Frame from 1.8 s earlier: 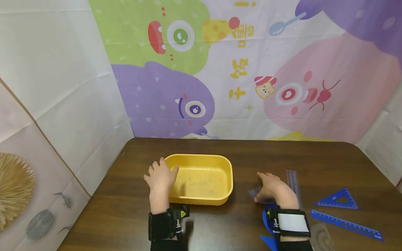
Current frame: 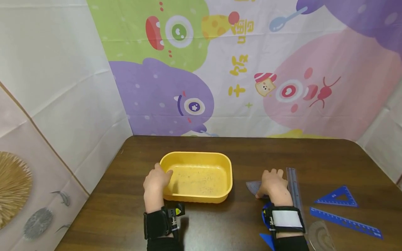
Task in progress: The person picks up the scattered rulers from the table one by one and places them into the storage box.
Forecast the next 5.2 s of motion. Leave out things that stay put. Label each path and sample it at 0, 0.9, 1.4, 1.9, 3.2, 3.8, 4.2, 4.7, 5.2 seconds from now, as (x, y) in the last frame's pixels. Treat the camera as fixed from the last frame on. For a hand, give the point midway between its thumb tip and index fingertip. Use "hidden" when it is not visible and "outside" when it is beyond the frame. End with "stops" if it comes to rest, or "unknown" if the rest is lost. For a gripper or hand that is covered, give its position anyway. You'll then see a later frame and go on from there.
clear plastic protractor: (258, 188) (259, 185) (258, 183) (259, 179) (258, 168) (256, 165) (253, 163) (249, 163) (243, 163)
left hand: (164, 166) (163, 170) (159, 172) stops
right hand: (257, 184) (256, 186) (255, 184) (257, 178) (259, 165) (257, 161) (256, 159) (252, 157) (245, 158)

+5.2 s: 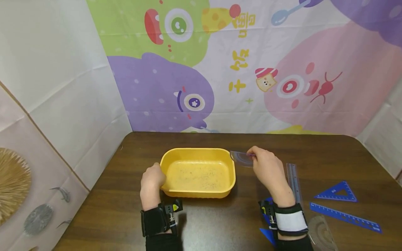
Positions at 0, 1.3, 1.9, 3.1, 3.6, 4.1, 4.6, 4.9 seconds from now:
clear plastic protractor: (244, 159) (227, 165) (220, 170) (212, 180) (212, 184) (212, 185) stops
right hand: (246, 154) (230, 159) (223, 164) (214, 172) (214, 174) (214, 176) (211, 179) (211, 179)

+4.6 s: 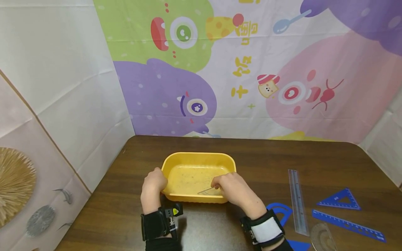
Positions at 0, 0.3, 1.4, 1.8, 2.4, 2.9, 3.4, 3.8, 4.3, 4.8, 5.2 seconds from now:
right hand: (213, 183) (213, 183) (215, 181) (216, 180) (218, 171) (227, 165) (238, 162) (246, 160) (253, 164) (264, 165) (269, 167)

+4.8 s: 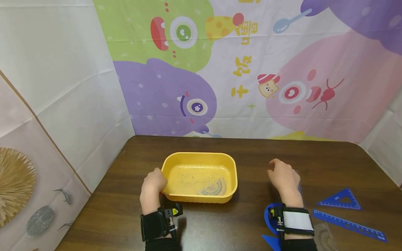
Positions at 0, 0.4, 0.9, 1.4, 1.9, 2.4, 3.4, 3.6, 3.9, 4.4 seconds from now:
clear straight ruler: (300, 191) (300, 191) (300, 191) (300, 191) (300, 191) (300, 191) (293, 173) stops
right hand: (264, 165) (270, 166) (277, 170) (279, 174) (282, 177) (283, 179) (290, 179) stops

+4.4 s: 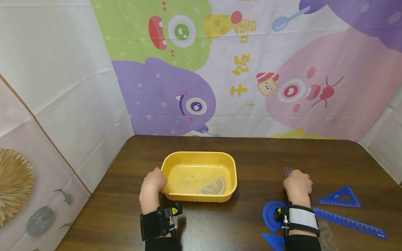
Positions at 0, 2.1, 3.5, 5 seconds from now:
clear straight ruler: (288, 172) (295, 193) (288, 179) (289, 168)
right hand: (287, 177) (294, 180) (283, 167) (291, 153)

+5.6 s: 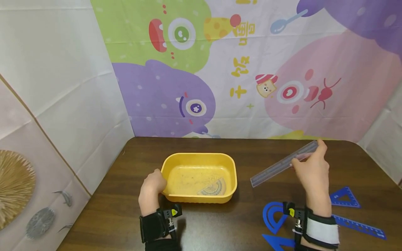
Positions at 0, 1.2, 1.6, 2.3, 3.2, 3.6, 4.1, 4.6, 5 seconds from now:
clear straight ruler: (284, 164) (272, 160) (264, 161) (250, 168) (240, 174) (237, 176) (232, 179) (223, 183) (215, 184)
right hand: (301, 148) (291, 143) (281, 144) (268, 151) (261, 155) (259, 157) (253, 163) (245, 166) (238, 169)

